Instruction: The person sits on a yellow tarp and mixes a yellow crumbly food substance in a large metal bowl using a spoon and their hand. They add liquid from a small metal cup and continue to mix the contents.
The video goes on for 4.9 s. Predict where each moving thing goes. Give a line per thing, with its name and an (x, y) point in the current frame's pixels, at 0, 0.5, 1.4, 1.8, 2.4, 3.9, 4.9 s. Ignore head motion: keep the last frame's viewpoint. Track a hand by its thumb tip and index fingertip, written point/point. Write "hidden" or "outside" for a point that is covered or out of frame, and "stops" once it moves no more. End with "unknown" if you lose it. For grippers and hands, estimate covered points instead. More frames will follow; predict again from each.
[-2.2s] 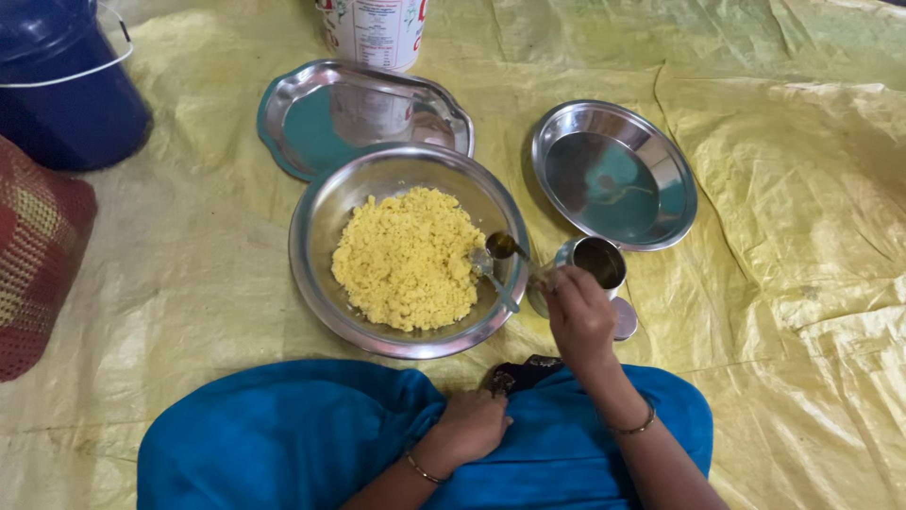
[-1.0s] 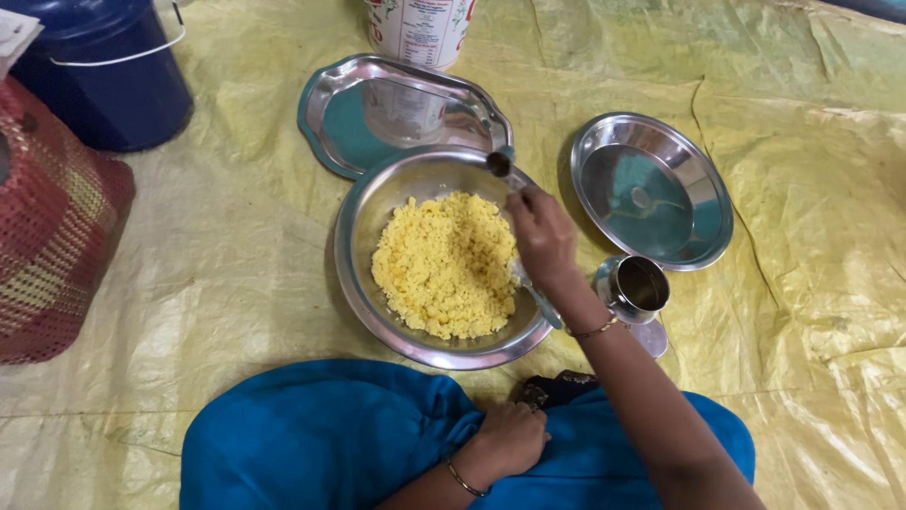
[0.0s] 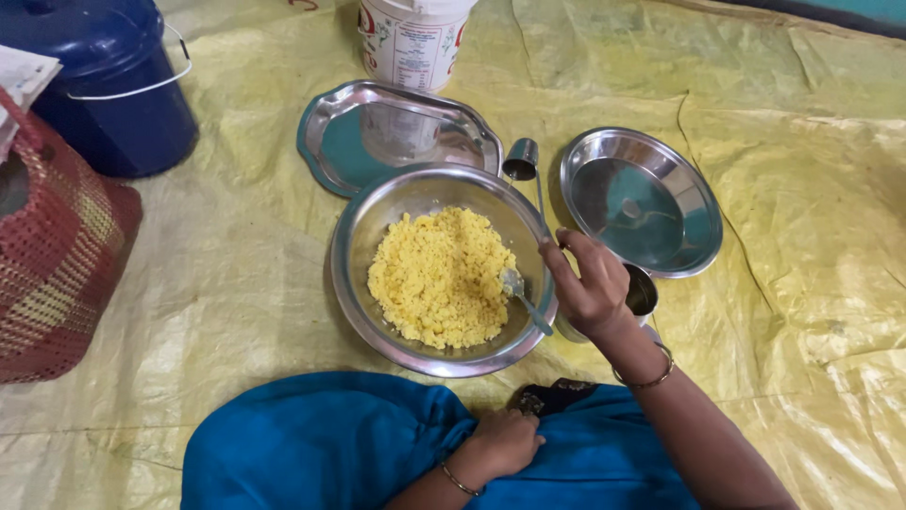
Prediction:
small long-handled steel ladle: (528, 170) (551, 144) (547, 142) (491, 225) (492, 229) (475, 255) hidden
left hand: (543, 440)/(531, 432) (542, 440)/(530, 432) (539, 435)/(525, 427) (538, 436)/(525, 426) (536, 431)/(526, 419) (537, 427)/(530, 414) (510, 419)/(513, 404)
right hand: (554, 251)/(547, 240) (578, 252)/(577, 246) (573, 249)/(586, 249) (516, 286)/(526, 277) (513, 325)/(521, 321) (500, 283)/(508, 279) (693, 270)/(703, 256)

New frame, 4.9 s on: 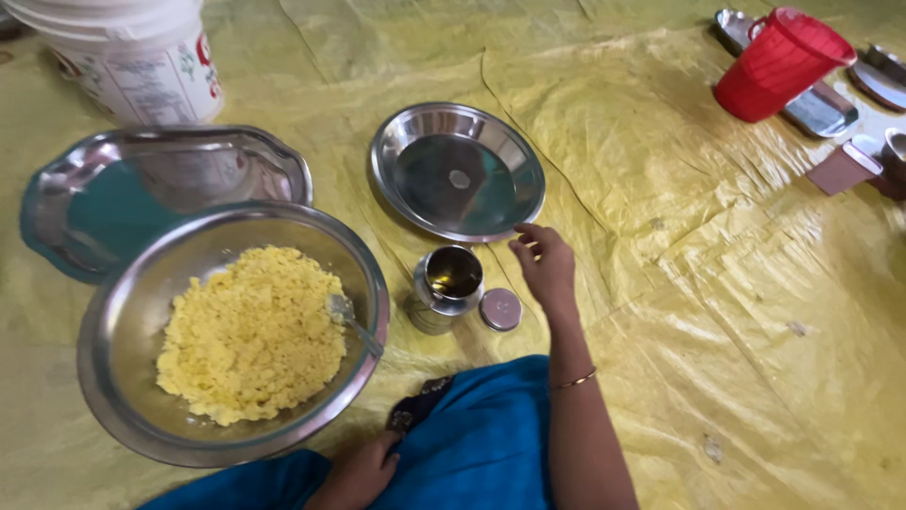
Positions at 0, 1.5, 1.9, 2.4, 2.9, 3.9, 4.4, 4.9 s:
small round steel lid: (500, 309) (515, 313) (489, 267) (457, 274) (470, 283) stops
steel spoon: (353, 323) (353, 323) (353, 323) (353, 323) (353, 323) (334, 295) (318, 267) (239, 289)
large steel bowl of yellow crumbly food: (238, 333) (238, 333) (238, 333) (238, 333) (238, 333) (261, 337) stops
left hand: (399, 456)/(401, 437) (496, 352)/(493, 338) (458, 412)/(464, 394) (424, 459)/(426, 437) (409, 468)/(407, 443) (170, 414)/(127, 415) (164, 406)/(128, 395) (158, 409)/(125, 393)
right hand: (511, 245)/(516, 228) (525, 301)/(516, 291) (503, 285)/(497, 266) (463, 302)/(451, 295) (378, 311)/(377, 304) (359, 296)/(362, 291) (337, 265)/(341, 260) (253, 287)/(258, 286)

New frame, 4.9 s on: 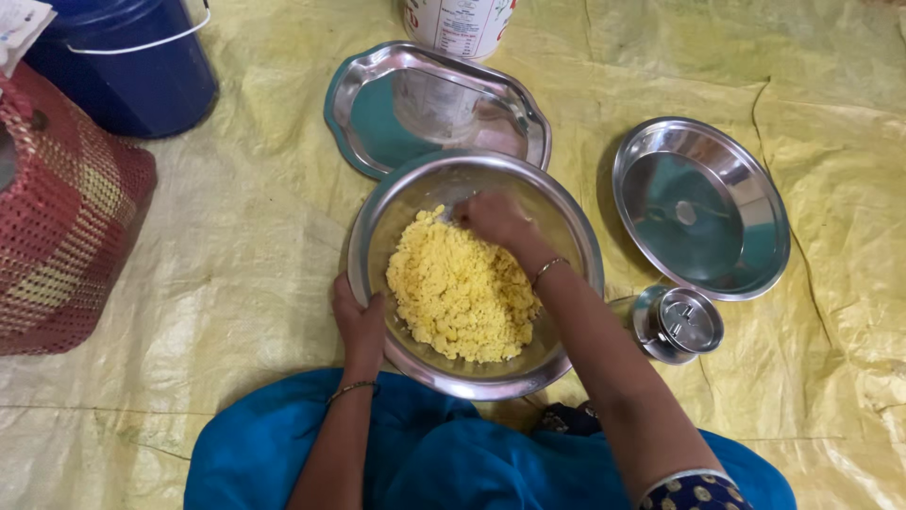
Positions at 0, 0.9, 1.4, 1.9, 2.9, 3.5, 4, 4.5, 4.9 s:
steel spoon: (453, 215) (457, 211) (445, 305) (489, 334) (455, 294) (444, 316) (488, 315) (543, 204) (550, 221)
right hand: (468, 220)/(469, 220) (476, 202)/(479, 201) (472, 294)/(470, 294) (515, 342)/(509, 331) (479, 302)/(487, 297) (472, 323)/(465, 317) (519, 328)/(514, 315) (558, 221)/(562, 215) (503, 279)/(501, 272)

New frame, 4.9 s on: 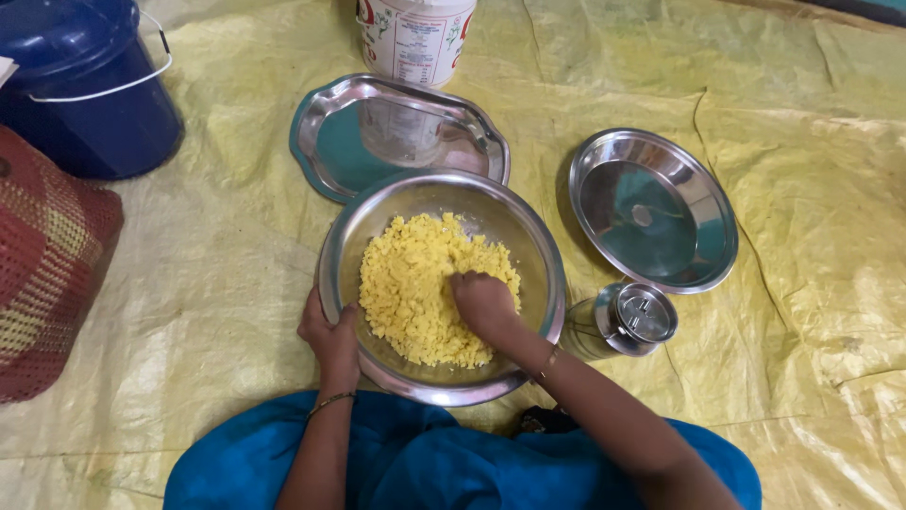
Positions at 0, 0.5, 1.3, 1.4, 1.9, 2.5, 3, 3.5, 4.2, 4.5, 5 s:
steel spoon: (506, 234) (516, 253) (512, 253) (514, 263) (515, 270) hidden hidden hidden (427, 338) (468, 284) (492, 214)
right hand: (466, 292)/(464, 286) (529, 269)/(531, 266) (539, 270)/(532, 261) (538, 272)/(530, 263) (537, 288)/(533, 275) (483, 337)/(488, 338) (450, 297)/(447, 287) (507, 308)/(492, 302) (466, 345)/(451, 337) (498, 293)/(488, 287) (519, 232)/(514, 231)

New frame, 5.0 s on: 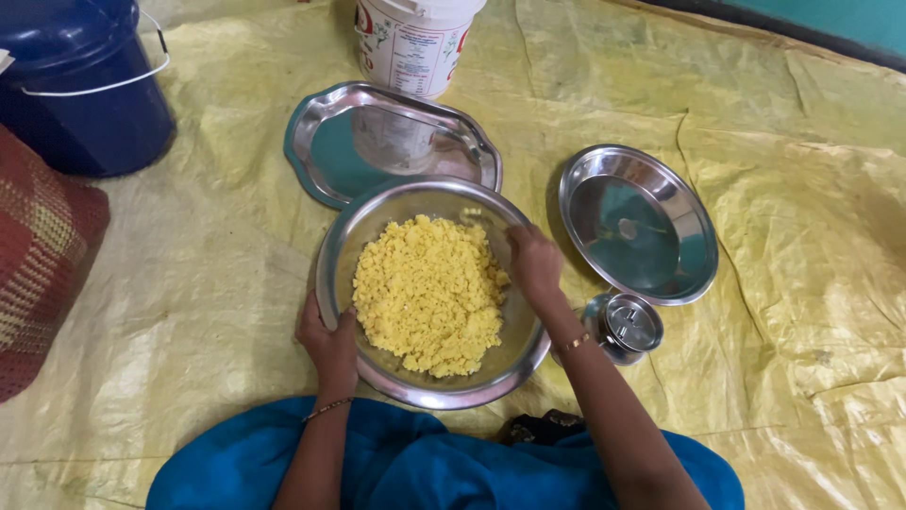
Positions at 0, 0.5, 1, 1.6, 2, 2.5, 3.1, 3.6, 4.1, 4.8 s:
steel spoon: (486, 217) (472, 261) (457, 309) (447, 239) (455, 271) (399, 272) (386, 292) (386, 327) (418, 332) (517, 243)
right hand: (512, 235)/(507, 234) (401, 257)/(400, 254) (489, 317)/(488, 311) (476, 252)/(477, 254) (479, 278)/(476, 273) (427, 280)/(429, 278) (420, 302)/(416, 299) (428, 327)/(421, 326) (450, 342)/(437, 328) (531, 266)/(533, 257)

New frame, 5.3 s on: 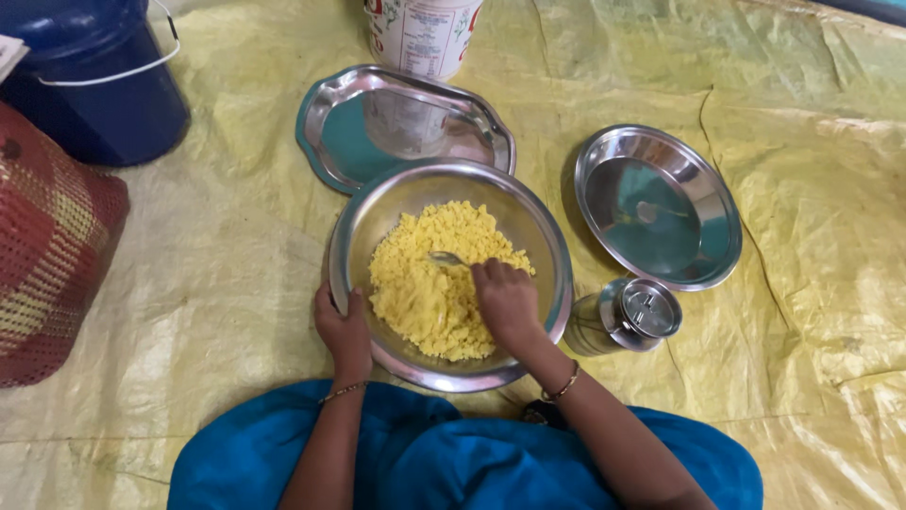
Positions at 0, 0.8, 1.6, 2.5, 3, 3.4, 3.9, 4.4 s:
steel spoon: (453, 259) (459, 298) (515, 208) (503, 284) (461, 320) (445, 276) (483, 285) (525, 226)
right hand: (492, 289)/(487, 280) (469, 293)/(469, 297) (539, 239)/(537, 226) (534, 301)/(534, 298) (485, 333)/(477, 325) (465, 276)/(458, 270) (510, 295)/(498, 288) (551, 241)/(550, 237)

